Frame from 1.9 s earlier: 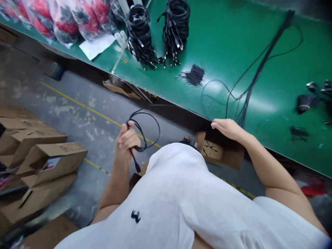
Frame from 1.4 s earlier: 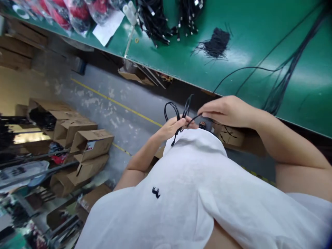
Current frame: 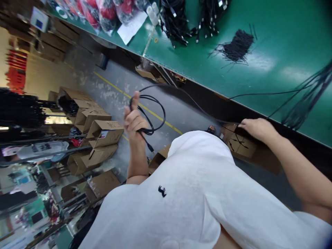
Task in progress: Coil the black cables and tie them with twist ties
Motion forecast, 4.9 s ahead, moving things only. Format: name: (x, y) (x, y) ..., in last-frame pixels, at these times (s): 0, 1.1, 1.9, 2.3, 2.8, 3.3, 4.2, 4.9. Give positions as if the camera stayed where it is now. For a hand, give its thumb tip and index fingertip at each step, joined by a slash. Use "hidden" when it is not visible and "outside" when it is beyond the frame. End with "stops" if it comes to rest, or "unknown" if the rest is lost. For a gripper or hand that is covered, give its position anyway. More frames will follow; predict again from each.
black cable: (149, 115) (155, 116) (174, 126) (163, 123) (191, 126) (198, 133) (191, 106) (196, 119)
left hand: (127, 106)/(137, 94) (134, 104)/(140, 95) (159, 112)/(168, 107) (151, 112)/(154, 102) (200, 135)/(202, 141) (204, 140)/(198, 148) (182, 105)/(184, 113) (186, 110)/(186, 123)
right hand: (237, 123)/(242, 126) (225, 122)/(224, 127) (227, 106)/(226, 108) (237, 111)/(235, 107) (213, 124)/(216, 125) (195, 130)/(190, 127) (199, 102)/(200, 106) (197, 110)/(193, 98)

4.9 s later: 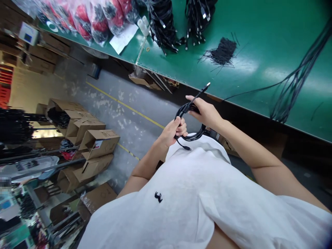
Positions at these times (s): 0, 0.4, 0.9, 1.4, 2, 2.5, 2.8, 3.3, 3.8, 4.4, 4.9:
black cable: (190, 121) (192, 129) (182, 110) (180, 121) (186, 114) (184, 103) (185, 96) (183, 93) (193, 94) (186, 104) (181, 112)
black twist tie: hidden hidden hidden hidden hidden hidden (237, 60) (235, 58) (197, 97) hidden hidden
left hand: (180, 112)/(181, 126) (184, 116)/(187, 121) (174, 102)/(178, 109) (179, 114)/(178, 122) (185, 113)/(187, 121) (184, 102)/(187, 110) (186, 95)/(188, 104) (184, 94)/(189, 101) (191, 94)/(191, 97) (191, 102)/(193, 98) (188, 97)/(192, 99)
right hand: (191, 113)/(186, 101) (193, 112)/(189, 111) (187, 114)/(188, 116) (192, 126)/(190, 123) (211, 85)/(207, 86) (234, 65)/(234, 66) (236, 63)/(235, 63) (230, 67)/(228, 70) (189, 94)/(195, 98) (191, 103)/(189, 108) (188, 99)/(187, 107)

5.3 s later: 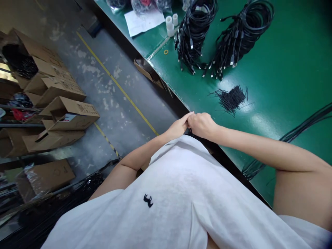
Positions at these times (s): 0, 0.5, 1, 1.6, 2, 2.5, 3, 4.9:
black cable: (188, 131) (189, 121) (192, 127) (199, 106) (220, 102) (218, 88) (199, 6) hidden
left hand: (190, 121)/(196, 113) (192, 115)/(190, 113) (194, 119)/(195, 118) (207, 110)/(204, 107) (214, 111)/(214, 110) (221, 88)/(217, 89) (190, 14)/(192, 3) (165, 137)/(163, 137)
right hand: (192, 120)/(191, 120) (195, 114)/(194, 115) (196, 118)/(195, 118) (209, 108)/(209, 113) (211, 116)/(215, 121) (205, 103)/(206, 99) (196, 21)/(193, 26) unknown

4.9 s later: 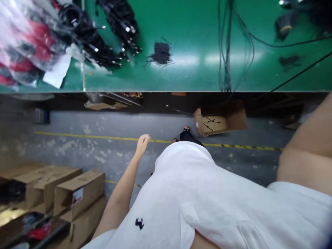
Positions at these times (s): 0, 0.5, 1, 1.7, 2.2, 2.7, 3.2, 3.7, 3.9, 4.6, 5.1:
black cable: hidden (218, 87) (176, 127) (166, 137) (156, 143) (137, 145) (151, 140) (157, 145) (125, 148) (164, 143) (159, 144)
left hand: (151, 134)/(152, 136) (182, 125)/(183, 127) (160, 140)/(164, 142) (169, 140)/(172, 142) (134, 140)/(139, 137) (114, 147)/(119, 139) (138, 137)/(148, 133) (137, 139)/(146, 139) (84, 159)/(95, 140) (157, 140)/(167, 144) (151, 138)/(158, 138)

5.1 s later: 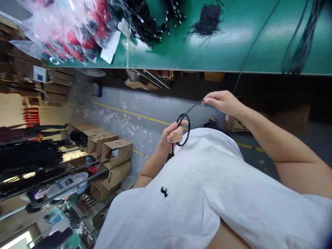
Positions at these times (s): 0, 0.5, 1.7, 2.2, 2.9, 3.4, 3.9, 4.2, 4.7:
black cable: (182, 129) (148, 126) (184, 125) (166, 119) (172, 119) (165, 122) (175, 120) (182, 125) (186, 126)
left hand: (175, 121)/(183, 123) (136, 115)/(143, 108) (178, 120)/(182, 130) (177, 118)/(183, 117) (178, 121)/(184, 120) (144, 115)/(145, 106) (186, 124)/(191, 125) (183, 135)/(190, 142) (186, 128)/(187, 133)
right hand: (203, 100)/(201, 105) (218, 125)/(217, 127) (205, 106)/(209, 111) (194, 136)/(198, 137) (200, 125)/(197, 128) (222, 115)/(225, 119) (194, 124)/(202, 123) (190, 122)/(181, 116) (189, 123)/(190, 123)

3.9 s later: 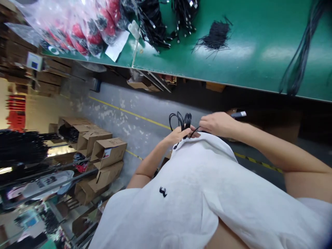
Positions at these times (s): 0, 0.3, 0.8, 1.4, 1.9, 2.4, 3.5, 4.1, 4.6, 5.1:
black cable: (181, 124) (189, 129) (191, 130) (194, 109) (184, 100) (187, 94) (187, 104) (191, 108) (192, 109) (189, 106)
black twist tie: hidden hidden hidden hidden (225, 60) (241, 48) hidden hidden hidden hidden
left hand: (192, 128)/(195, 130) (192, 139)/(195, 146) (192, 132)/(191, 137) (193, 104)/(195, 114) (186, 96)/(189, 107) (188, 89)/(191, 100) (186, 104)/(187, 99) (196, 109)/(198, 114) (197, 106)/(197, 112) (198, 103)/(203, 101)
right hand: (199, 129)/(205, 129) (196, 127)/(187, 121) (193, 127)/(194, 128) (198, 110)/(190, 107) (224, 60)/(225, 62) (246, 43)/(246, 47) (192, 105)/(194, 109) (197, 115)/(199, 116) (197, 110)/(200, 112) (201, 103)/(201, 105)

